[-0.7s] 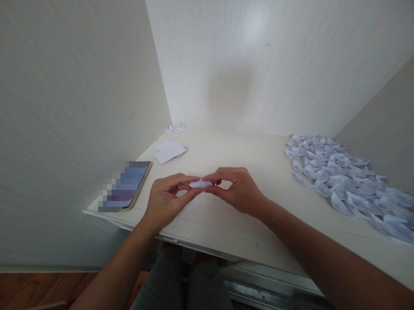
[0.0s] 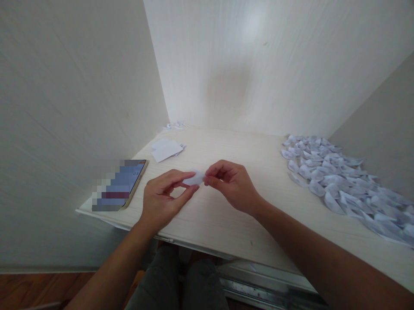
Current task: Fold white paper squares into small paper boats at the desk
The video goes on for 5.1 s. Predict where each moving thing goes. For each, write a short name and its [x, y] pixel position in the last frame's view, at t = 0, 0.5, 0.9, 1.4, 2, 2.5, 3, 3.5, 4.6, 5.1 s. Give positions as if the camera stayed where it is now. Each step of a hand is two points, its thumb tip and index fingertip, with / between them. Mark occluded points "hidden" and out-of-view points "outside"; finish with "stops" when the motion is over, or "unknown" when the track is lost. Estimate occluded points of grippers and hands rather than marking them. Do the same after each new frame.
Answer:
left hand: [196, 188]/[196, 175] [199, 186]/[198, 175] [197, 181]/[200, 177] [198, 185]/[199, 175] [195, 182]/[196, 174] [193, 182]/[194, 175] [193, 180]/[196, 175] [192, 181]/[196, 176] [201, 183]/[199, 180] [200, 184]/[197, 175]

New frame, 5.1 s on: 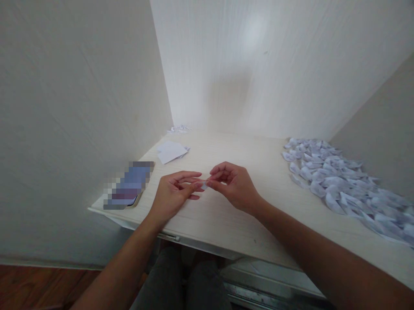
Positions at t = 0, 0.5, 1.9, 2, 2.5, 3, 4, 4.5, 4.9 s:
small folded white paper boat: [204, 184] [198, 254] hidden hidden outside [193, 202] [228, 163] [225, 165] [225, 167]
left hand: [206, 183]/[202, 176] [198, 268]/[200, 233] unknown
right hand: [204, 184]/[211, 176] [202, 248]/[210, 232] unknown

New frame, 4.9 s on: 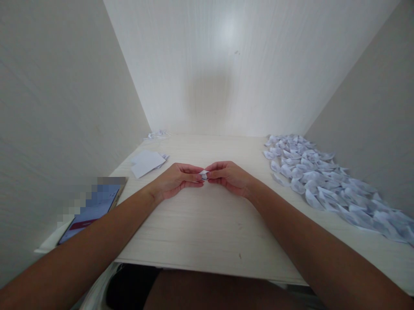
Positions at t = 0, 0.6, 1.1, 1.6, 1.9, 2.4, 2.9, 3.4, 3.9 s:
left hand: [203, 178]/[205, 172] [202, 181]/[201, 175] [205, 184]/[200, 181] [204, 180]/[200, 178] [205, 177]/[200, 176] [202, 172]/[203, 173] [201, 173]/[198, 181] [201, 173]/[198, 182] [201, 173]/[196, 184]
right hand: [205, 176]/[207, 171] [203, 179]/[204, 176] [203, 182]/[202, 178] [201, 180]/[202, 177] [203, 176]/[201, 175] [204, 171]/[202, 172] [205, 172]/[205, 174] [206, 174]/[204, 178] [207, 173]/[203, 167]

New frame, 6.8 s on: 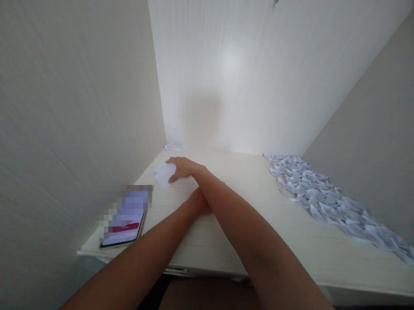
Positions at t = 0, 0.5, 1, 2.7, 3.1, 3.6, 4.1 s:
white paper square: [166, 173] [164, 174] [162, 173] [168, 164] [213, 155] [222, 169] hidden
right hand: [172, 183]/[167, 162] [171, 186]/[167, 172] [169, 181]/[169, 176] [176, 160]/[174, 162] [222, 156]/[226, 153] [227, 170]/[229, 167] [172, 183]/[168, 182]

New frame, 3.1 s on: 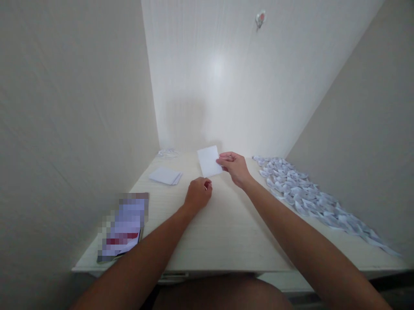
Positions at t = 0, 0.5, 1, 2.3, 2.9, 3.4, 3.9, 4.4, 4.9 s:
white paper square: [209, 161] [214, 173] hidden [227, 184] stops
right hand: [217, 161]/[220, 158] [222, 174]/[224, 171] [171, 190]/[166, 188] [125, 213]/[130, 188] [132, 207]/[134, 189] [133, 205]/[134, 193] [116, 236]/[124, 196] [135, 205]/[133, 193] [125, 226]/[126, 197]

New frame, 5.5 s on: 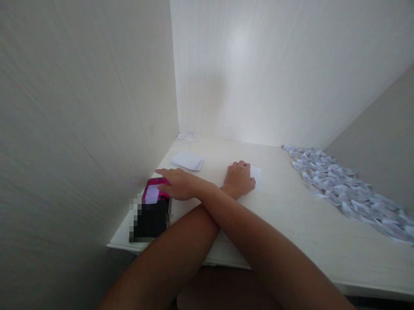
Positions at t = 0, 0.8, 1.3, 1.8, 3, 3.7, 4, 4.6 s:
white paper square: [254, 177] [254, 178] [254, 177] [253, 177] [243, 160] [259, 161] [266, 168] [267, 171]
left hand: [252, 177]/[249, 170] [252, 177]/[248, 169] [252, 178]/[249, 169] [252, 177]/[249, 169] [247, 157]/[245, 154] [252, 161]/[241, 154] [264, 180]/[263, 158] [268, 166]/[260, 167]
right hand: [157, 188]/[154, 172] [157, 186]/[155, 176] [150, 188]/[155, 172] [147, 205]/[151, 173] [252, 156]/[244, 163] [271, 162]/[271, 164] [274, 162]/[266, 158] [271, 162]/[268, 161]

